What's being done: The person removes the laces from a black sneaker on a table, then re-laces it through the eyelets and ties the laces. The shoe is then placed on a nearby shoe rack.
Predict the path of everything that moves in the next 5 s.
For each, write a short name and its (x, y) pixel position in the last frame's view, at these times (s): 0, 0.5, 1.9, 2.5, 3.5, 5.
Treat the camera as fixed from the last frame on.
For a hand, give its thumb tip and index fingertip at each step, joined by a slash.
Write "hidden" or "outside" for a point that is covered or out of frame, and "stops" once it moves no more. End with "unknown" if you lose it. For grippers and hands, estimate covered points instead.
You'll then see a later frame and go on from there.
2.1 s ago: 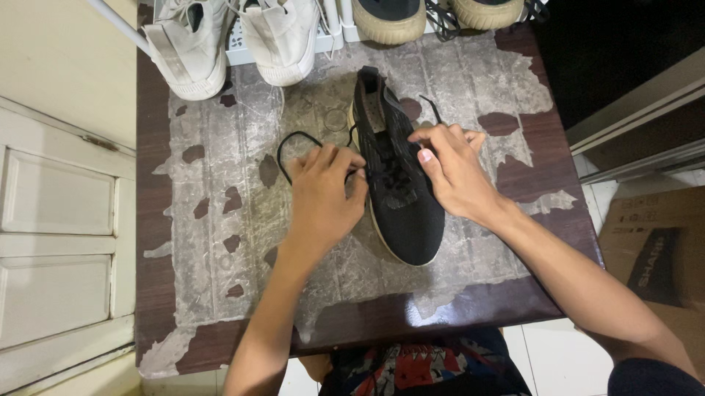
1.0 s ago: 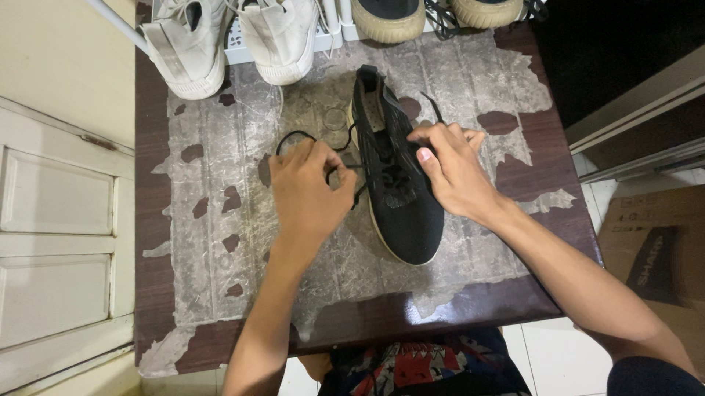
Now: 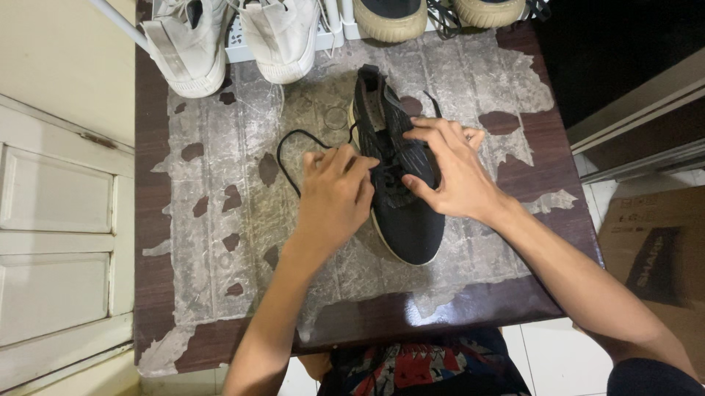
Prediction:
black shoelace: (381, 166) (359, 174) (355, 163) (373, 166) (355, 166) (363, 168)
left hand: (367, 178)/(375, 164) (350, 179)/(356, 164) (339, 163)/(333, 157) (369, 170)/(366, 156) (344, 168)/(338, 159) (360, 171)/(351, 162)

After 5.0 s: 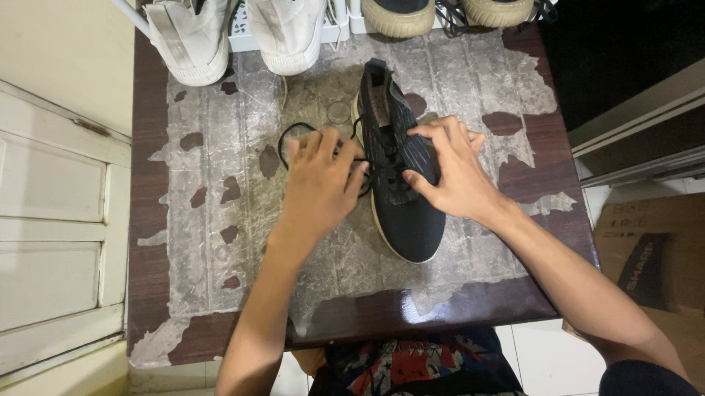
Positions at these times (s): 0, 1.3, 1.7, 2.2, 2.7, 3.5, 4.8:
black shoelace: (368, 163) (368, 163) (384, 165) (357, 171) (391, 167) (391, 167) (397, 171)
left hand: (364, 166)/(356, 156) (364, 169)/(361, 156) (380, 172)/(379, 164) (336, 165)/(337, 155) (382, 168)/(370, 148) (370, 168)/(373, 158) (374, 167)/(362, 162)
right hand: (409, 180)/(413, 132) (409, 178)/(413, 131) (409, 179)/(412, 131) (409, 178)/(413, 132) (412, 176)/(404, 137) (411, 166)/(405, 143) (414, 184)/(422, 178)

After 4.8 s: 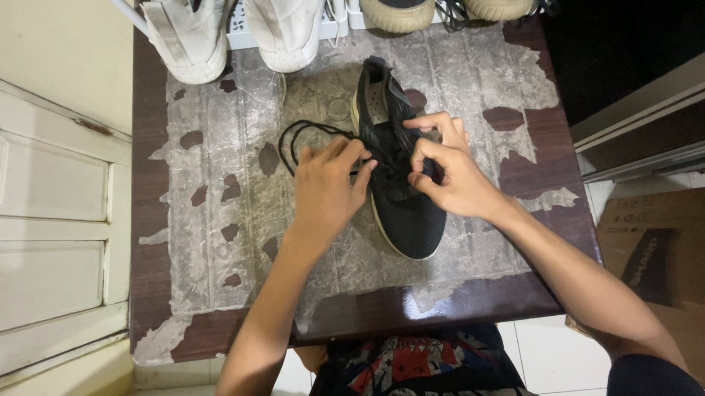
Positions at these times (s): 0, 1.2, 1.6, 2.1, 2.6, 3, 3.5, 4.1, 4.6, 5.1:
right hand: (414, 180)/(422, 175) (429, 176)/(428, 178) (430, 175)/(427, 168) (400, 185)/(403, 171) (431, 165)/(427, 163) (408, 171)/(414, 163) (395, 180)/(398, 170) (421, 177)/(421, 175) (423, 181)/(417, 172) (393, 183)/(399, 173)

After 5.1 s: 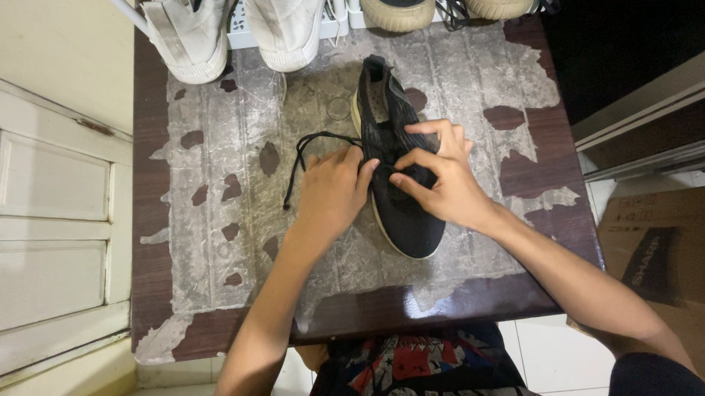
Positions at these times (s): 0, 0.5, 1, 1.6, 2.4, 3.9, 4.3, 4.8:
right hand: (393, 183)/(399, 172) (420, 177)/(425, 176) (418, 178)/(411, 157) (400, 174)/(405, 171) (414, 176)/(430, 171) (422, 176)/(427, 172) (422, 176)/(411, 154) (403, 172)/(403, 168)

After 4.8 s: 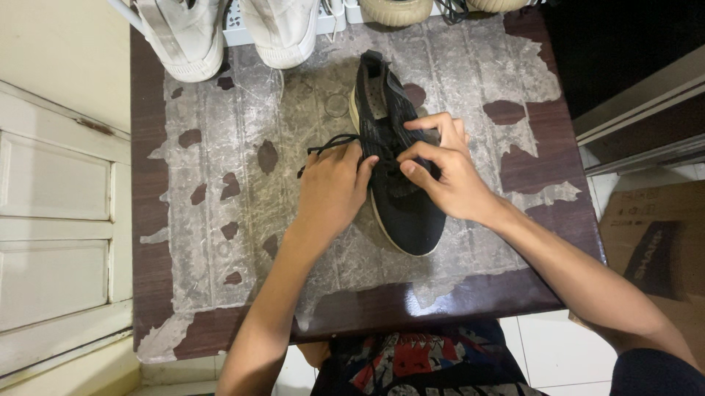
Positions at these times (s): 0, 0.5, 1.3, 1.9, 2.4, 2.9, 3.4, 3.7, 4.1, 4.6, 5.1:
right hand: (402, 169)/(402, 165) (420, 172)/(423, 169) (400, 170)/(402, 161) (424, 166)/(426, 165) (434, 165)/(437, 162) (401, 168)/(401, 161) (435, 164)/(436, 163) (432, 165)/(433, 160) (401, 166)/(401, 155) (417, 167)/(418, 165) (427, 169)/(420, 156)

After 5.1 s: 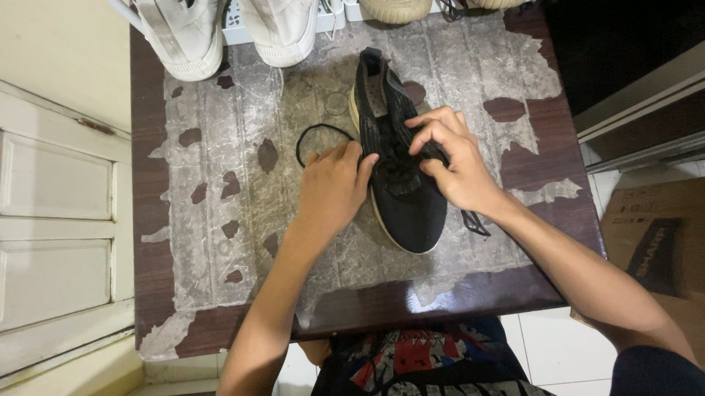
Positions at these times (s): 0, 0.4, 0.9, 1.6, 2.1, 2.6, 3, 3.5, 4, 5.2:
left hand: (375, 157)/(357, 159) (375, 157)/(358, 160) (375, 157)/(358, 161) (375, 157)/(358, 159) (376, 158)/(358, 161) (384, 154)/(362, 168) (372, 156)/(362, 156) (403, 176)/(398, 162) (398, 172)/(398, 160) (400, 174)/(395, 169)
right hand: (427, 166)/(420, 153) (402, 167)/(403, 160) (423, 167)/(426, 163) (398, 169)/(401, 160) (435, 153)/(432, 156) (429, 132)/(418, 125) (433, 154)/(425, 122) (425, 164)/(415, 132) (412, 178)/(401, 134) (409, 171)/(400, 132)

